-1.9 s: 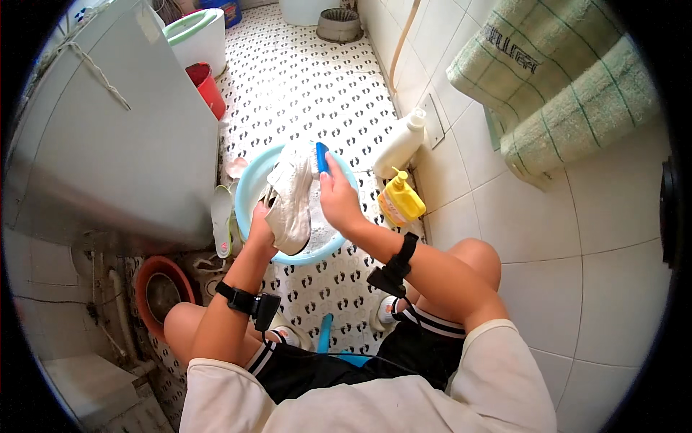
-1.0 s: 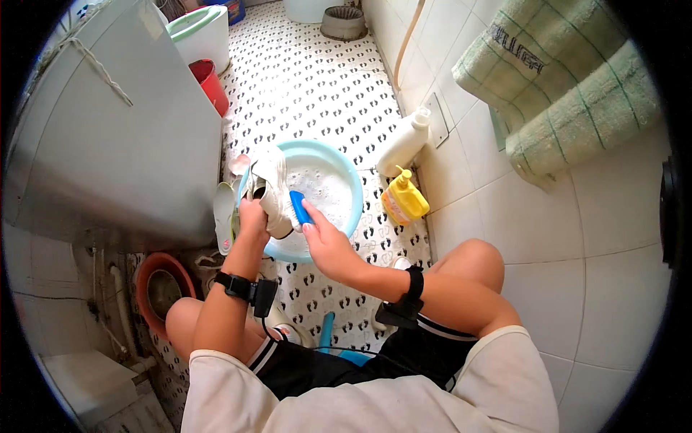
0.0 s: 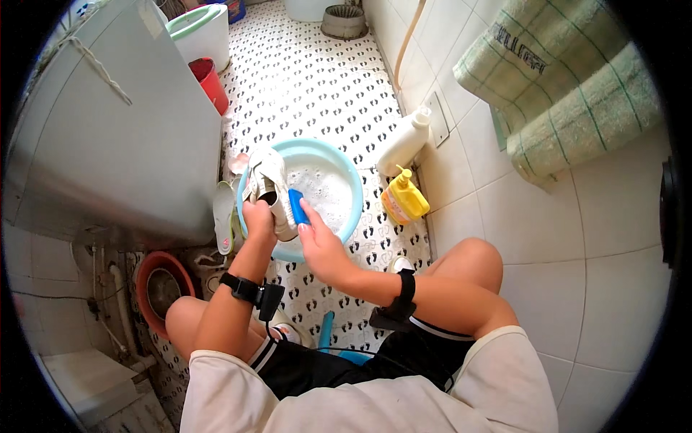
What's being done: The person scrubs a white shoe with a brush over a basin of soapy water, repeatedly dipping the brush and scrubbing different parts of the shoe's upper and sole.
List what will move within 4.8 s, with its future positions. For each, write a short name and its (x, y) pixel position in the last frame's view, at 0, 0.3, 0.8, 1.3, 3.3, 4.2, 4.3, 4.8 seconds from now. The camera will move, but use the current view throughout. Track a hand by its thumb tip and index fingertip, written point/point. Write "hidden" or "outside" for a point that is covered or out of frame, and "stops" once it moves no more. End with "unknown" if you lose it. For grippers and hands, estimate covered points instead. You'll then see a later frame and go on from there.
white shoe: (271, 191) (265, 190) (282, 191) (283, 188) (298, 198) (296, 199) (301, 196) (295, 199)
blue scrub brush: (298, 207) (285, 214) (298, 177) (287, 193) (285, 179) (299, 177) (326, 160) (289, 179)
left hand: (268, 201)/(263, 181) (261, 204)/(254, 181) (275, 205)/(269, 179) (274, 205)/(268, 175) (279, 209)/(276, 177) stops
right hand: (301, 223)/(303, 197) (296, 223)/(294, 200) (303, 191)/(304, 168) (297, 212)/(293, 186) (309, 181)/(305, 161) (320, 177)/(314, 161) (328, 170)/(324, 157) (310, 186)/(305, 167)

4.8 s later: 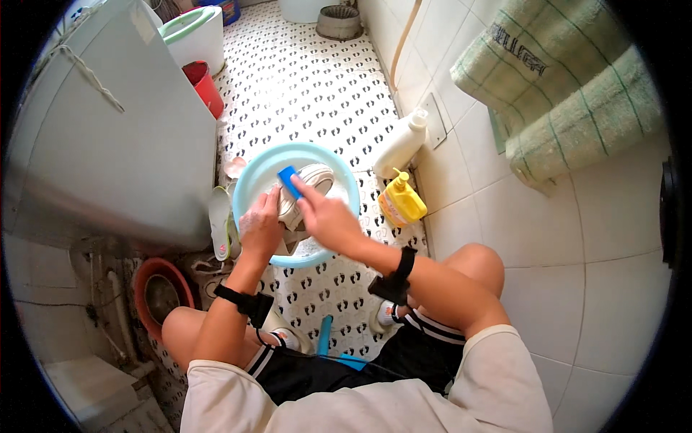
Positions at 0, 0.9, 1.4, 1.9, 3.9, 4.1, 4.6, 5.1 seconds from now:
blue scrub brush: (290, 183) (287, 187) (320, 165) (339, 155) (290, 197) (294, 195) (318, 165) (319, 170)
left hand: (276, 209)/(280, 183) (274, 211)/(276, 190) (275, 211)/(274, 189) (276, 206)/(273, 188) (277, 200)/(283, 191) (273, 201)/(279, 192) (270, 199)/(277, 190) (283, 196)/(292, 187)
right hand: (311, 191)/(306, 171) (306, 197)/(301, 175) (321, 179)/(318, 161) (334, 170)/(335, 151) (312, 203)/(305, 182) (306, 211)/(301, 189) (327, 178)/(327, 156) (323, 185)/(324, 166)

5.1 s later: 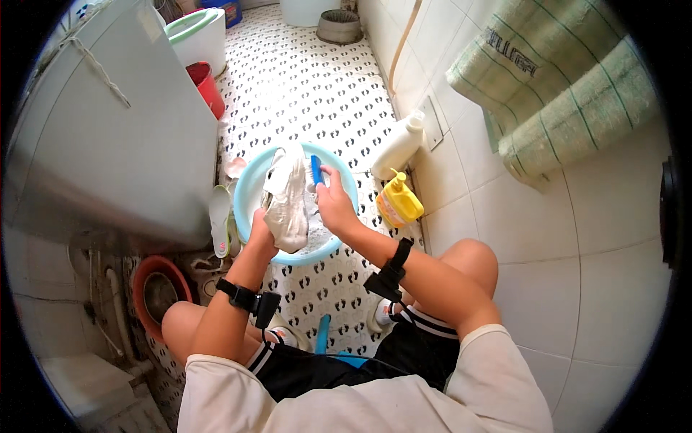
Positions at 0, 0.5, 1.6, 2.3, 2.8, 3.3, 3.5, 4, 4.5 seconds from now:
white shoe: (287, 199) (293, 203) (277, 199) (268, 193) (272, 197) (274, 195) (277, 191) (273, 185) (258, 186)
blue scrub brush: (315, 171) (312, 159) (296, 187) (287, 201) (287, 198) (297, 194) (303, 187) (306, 187) (298, 206)
left hand: (279, 196)/(289, 188) (293, 199)/(293, 190) (270, 188)/(277, 181) (263, 200)/(264, 191) (270, 202)/(270, 191) (258, 187)/(270, 180) (252, 179)/(276, 173) (251, 182)/(271, 168) (238, 190)/(255, 171)
right hand: (318, 185)/(319, 167) (315, 168)/(317, 148) (302, 206)/(300, 179) (294, 216)/(292, 189) (295, 217)/(288, 189) (304, 205)/(302, 181) (309, 197)/(309, 178) (311, 195)/(306, 182) (302, 212)/(297, 203)

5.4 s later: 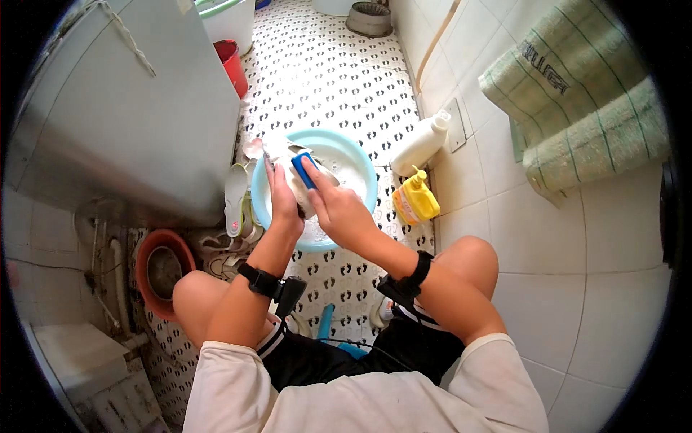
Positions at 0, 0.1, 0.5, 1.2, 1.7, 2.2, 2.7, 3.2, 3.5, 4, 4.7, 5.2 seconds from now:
white shoe: (292, 173) (288, 172) (296, 168) (308, 176) (296, 169) (307, 172) (316, 180) (300, 170) (298, 170) (303, 170) (297, 168) (289, 164)
blue scrub brush: (305, 170) (302, 190) (302, 178) (312, 163) (303, 191) (310, 171) (325, 147) (301, 184) (301, 187) (317, 168) (319, 170) (308, 190)
left hand: (268, 162)/(284, 152) (264, 159)/(276, 149) (287, 165)/(285, 149) (294, 172)/(296, 153) (278, 166)/(285, 150) (289, 169)/(296, 153) (310, 185)/(303, 151) (281, 164)/(288, 152) (280, 163)/(283, 151) (294, 173)/(290, 148) (288, 167)/(304, 159) (276, 164)/(291, 155)
right hand: (313, 193)/(308, 156) (311, 210)/(305, 175) (311, 195)/(308, 162) (317, 185)/(319, 153) (311, 211)/(310, 179) (314, 187)/(317, 160) (325, 162)/(329, 136) (308, 202)/(307, 168) (311, 199)/(310, 169) (325, 184)/(324, 153) (327, 180)/(324, 161) (321, 201)/(313, 181)

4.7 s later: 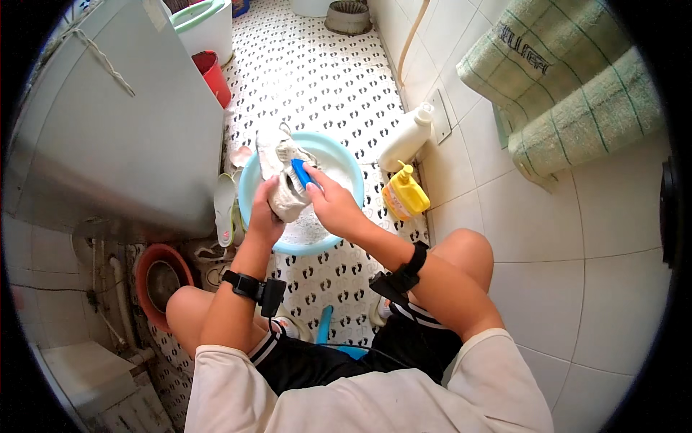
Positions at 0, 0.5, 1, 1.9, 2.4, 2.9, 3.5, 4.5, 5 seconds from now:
white shoe: (280, 173) (272, 170) (285, 172) (266, 169) (272, 171) (276, 172) (284, 176) (338, 188) (356, 197)
blue scrub brush: (302, 173) (292, 194) (296, 184) (289, 189) (302, 175) (301, 174) (312, 167) (358, 148) (359, 157)
left hand: (271, 173)/(287, 163) (259, 171)/(274, 160) (271, 174)/(286, 164) (249, 169)/(268, 157) (251, 170)/(271, 154) (257, 172)/(277, 157) (267, 175)/(289, 164) (294, 176)/(302, 169) (350, 198)/(340, 183)
right hand: (310, 183)/(306, 163) (305, 204)/(297, 184) (300, 193)/(295, 185) (303, 199)/(292, 180) (307, 189)/(307, 166) (304, 184)/(305, 169) (316, 177)/(322, 161) (362, 170)/(368, 179) (362, 179)/(362, 184)

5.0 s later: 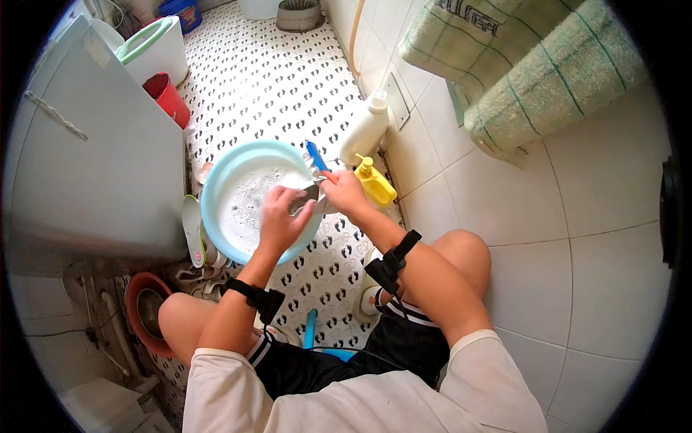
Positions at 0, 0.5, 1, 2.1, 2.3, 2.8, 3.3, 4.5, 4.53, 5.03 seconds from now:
white shoe: (317, 199) (297, 201) (315, 188) (321, 185) (323, 187) (319, 183) stops
blue scrub brush: (316, 157) (311, 163) (321, 185) (301, 186) (335, 175) (323, 188) (316, 196) (337, 179) (340, 177) (314, 196)
left hand: (310, 201)/(298, 187) (323, 189)/(321, 185) (299, 174)/(313, 179) (287, 165)/(312, 173) (304, 166)/(322, 175) (301, 170)/(322, 172) (298, 171)/(318, 174) (301, 173)/(319, 173) (302, 173)/(321, 173) (294, 173)/(314, 172)
right hand: (321, 179)/(323, 183) (318, 183)/(324, 192) (329, 194)/(333, 175) (316, 194)/(313, 174) (331, 188)/(333, 170) (327, 200)/(332, 176) (323, 204)/(327, 181) (333, 197)/(341, 172) (339, 192)/(349, 167) (320, 208)/(328, 183)

